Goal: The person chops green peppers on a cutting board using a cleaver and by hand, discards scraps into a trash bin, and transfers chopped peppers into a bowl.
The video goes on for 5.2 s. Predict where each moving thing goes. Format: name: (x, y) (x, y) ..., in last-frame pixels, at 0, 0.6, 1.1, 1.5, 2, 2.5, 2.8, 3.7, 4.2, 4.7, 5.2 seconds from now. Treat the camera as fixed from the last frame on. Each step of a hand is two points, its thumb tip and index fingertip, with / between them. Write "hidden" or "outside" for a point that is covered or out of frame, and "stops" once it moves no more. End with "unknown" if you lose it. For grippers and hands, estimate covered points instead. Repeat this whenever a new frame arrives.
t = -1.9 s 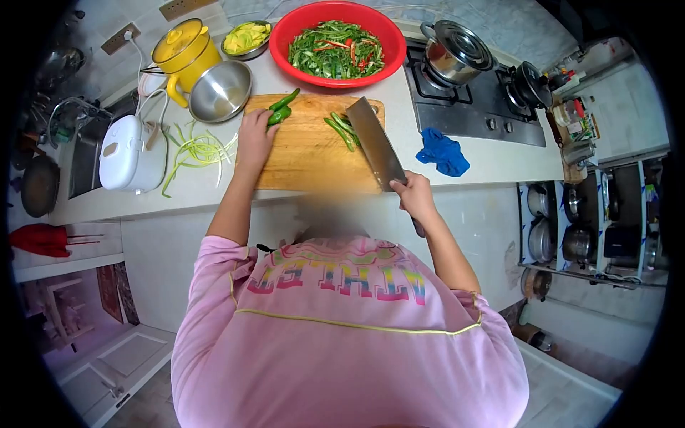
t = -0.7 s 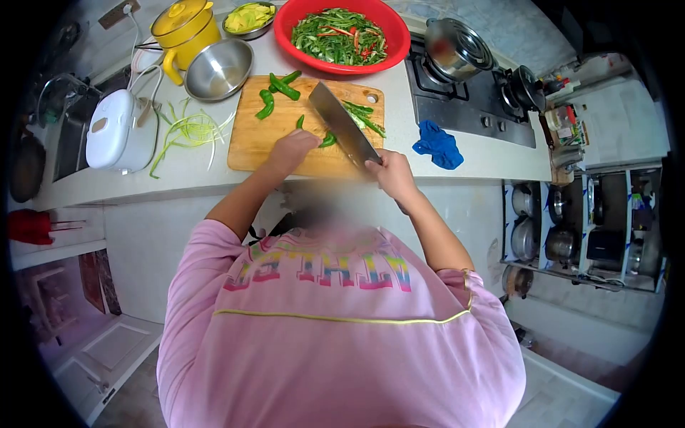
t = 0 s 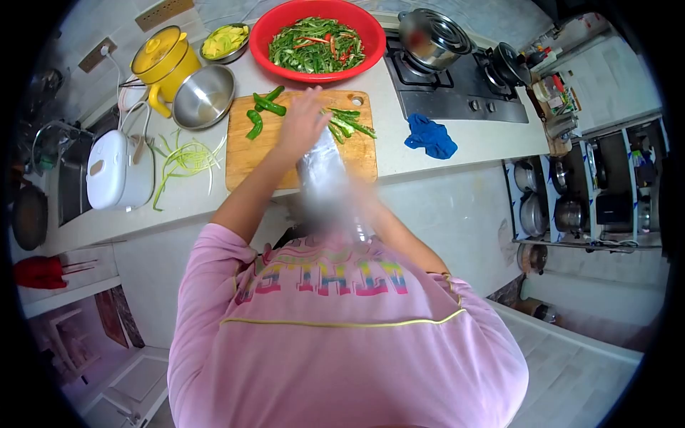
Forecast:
steel cleaver: (323, 171) (323, 168) (329, 145) (357, 138) (343, 153) (357, 142) (355, 141) (318, 123) (304, 139) (321, 142) (316, 126)
long curved green pepper: (300, 147) (292, 145) (292, 145) (310, 153) (309, 153) (311, 138) (318, 144) (311, 148) stops
left hand: (329, 114)/(325, 99) (339, 132)/(341, 106) (292, 101)/(290, 96) (314, 160)/(315, 155) (299, 142)/(291, 131) (280, 157)/(287, 153) (313, 157)/(320, 146) (312, 164)/(316, 156) (311, 166)/(315, 157) (299, 163)/(303, 152) (297, 159)/(298, 150)
right hand: (332, 185)/(332, 184) (321, 198)/(326, 214) (346, 184)/(347, 194) (381, 177)/(388, 181) (375, 183)/(371, 174) (377, 177)/(375, 170) (379, 174)/(377, 168) (350, 152)/(352, 150) (339, 163)/(349, 163) (355, 166)/(363, 168) (343, 156)/(348, 156)

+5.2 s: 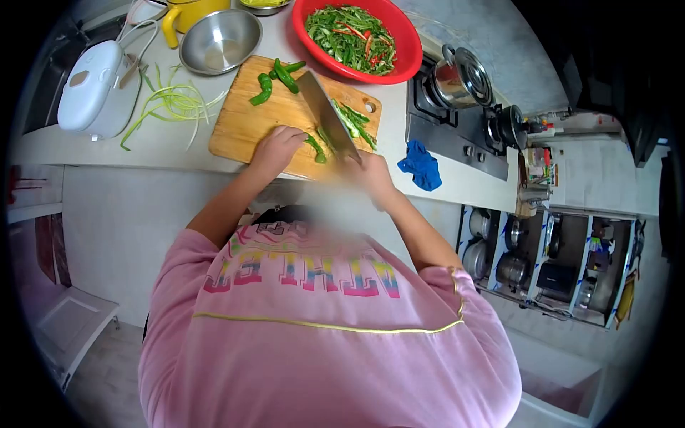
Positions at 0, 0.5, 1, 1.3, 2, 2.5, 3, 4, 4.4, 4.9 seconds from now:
steel cleaver: (330, 119) (320, 138) (333, 119) (312, 132) (357, 111) (401, 143) (409, 171) (396, 169) (397, 171) (387, 163)
bunch of green pepper strips: (354, 124) (354, 124) (354, 124) (354, 124) (354, 124) (363, 129) (353, 132) (358, 60) (382, 45) hidden
left hand: (297, 144)/(302, 136) (291, 149)/(299, 142) (285, 138)/(291, 132) (287, 144)/(295, 137) (297, 153)/(306, 135) (342, 142)/(370, 107) (335, 136)/(351, 121) (353, 59)/(361, 42) (364, 78)/(369, 67) (302, 129)/(312, 121)
right hand: (347, 159)/(349, 160) (349, 176)/(359, 178) (352, 161)/(358, 164) (349, 159)/(356, 160) (364, 155)/(365, 163) (401, 183)/(399, 195) (404, 209)/(398, 218) (393, 206)/(389, 217) (394, 208)/(390, 220) (387, 200)/(383, 211)

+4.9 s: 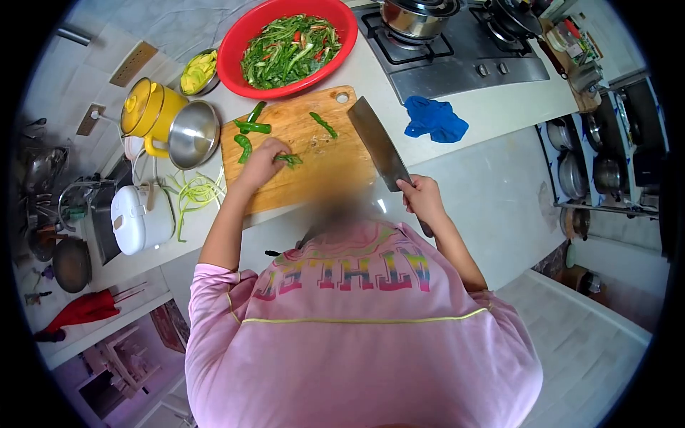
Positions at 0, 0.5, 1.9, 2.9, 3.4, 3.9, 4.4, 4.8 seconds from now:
steel cleaver: (379, 144) (378, 144) (360, 141) (289, 171) (275, 158) (279, 175) (287, 171) (278, 153)
short bent green pepper: (245, 148) (245, 148) (278, 164) (302, 169) stops
left hand: (285, 163)/(287, 152) (305, 138)/(307, 126) (268, 177)/(269, 165) (294, 187)/(299, 179) (295, 187)/(299, 178) (295, 187)/(297, 178) stops
right hand: (399, 182)/(401, 194) (397, 183)/(399, 195) (386, 179)/(389, 192) (331, 171)/(341, 164) (314, 168)/(331, 163) (316, 173)/(331, 167) (329, 174)/(342, 169) (316, 167)/(332, 161)

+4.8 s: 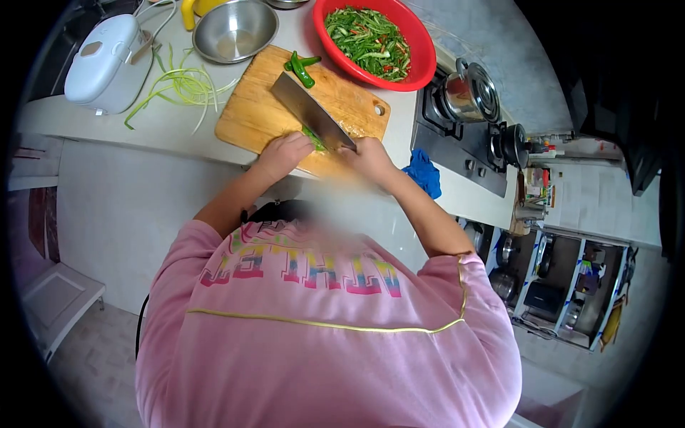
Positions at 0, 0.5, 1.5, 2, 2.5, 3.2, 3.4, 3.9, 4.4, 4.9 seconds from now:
steel cleaver: (315, 114) (300, 123) (397, 153) (375, 143) (359, 137) stops
tapered green pepper: (302, 71) (302, 71) (310, 77) (298, 97) stops
small green pepper piece: hidden hidden hidden hidden (332, 107) (339, 117) (345, 116) (340, 112) (346, 102) (350, 111)
left hand: (302, 151)/(310, 145) (305, 148)/(311, 144) (301, 82)/(311, 75) (325, 133)/(327, 126) (334, 103)/(332, 104) (338, 111)/(338, 106) (337, 118)/(340, 111) (335, 117)/(332, 110) (344, 103)/(341, 99) (316, 124)/(314, 119)
right hand: (339, 151)/(351, 155) (329, 158)/(342, 159) (379, 191)/(380, 204) (364, 178)/(363, 186) (361, 140)/(372, 143) (347, 118)/(346, 115) (347, 118)/(346, 114) (344, 116)/(339, 113) (346, 116)/(348, 104) (355, 119)/(355, 112)

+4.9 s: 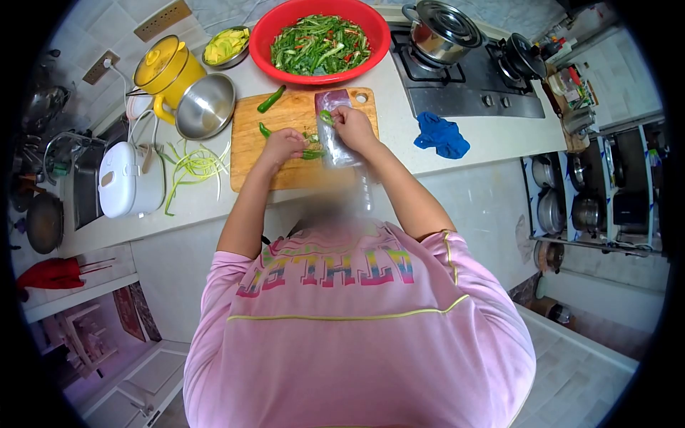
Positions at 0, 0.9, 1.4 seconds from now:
small green pepper piece: (327, 117) (322, 133) (315, 129)
left hand: (306, 144)/(303, 141) (300, 125)/(298, 123) (280, 136)/(282, 135)
right hand: (336, 121)/(334, 115) (332, 149)/(331, 141) (314, 146)/(314, 147)

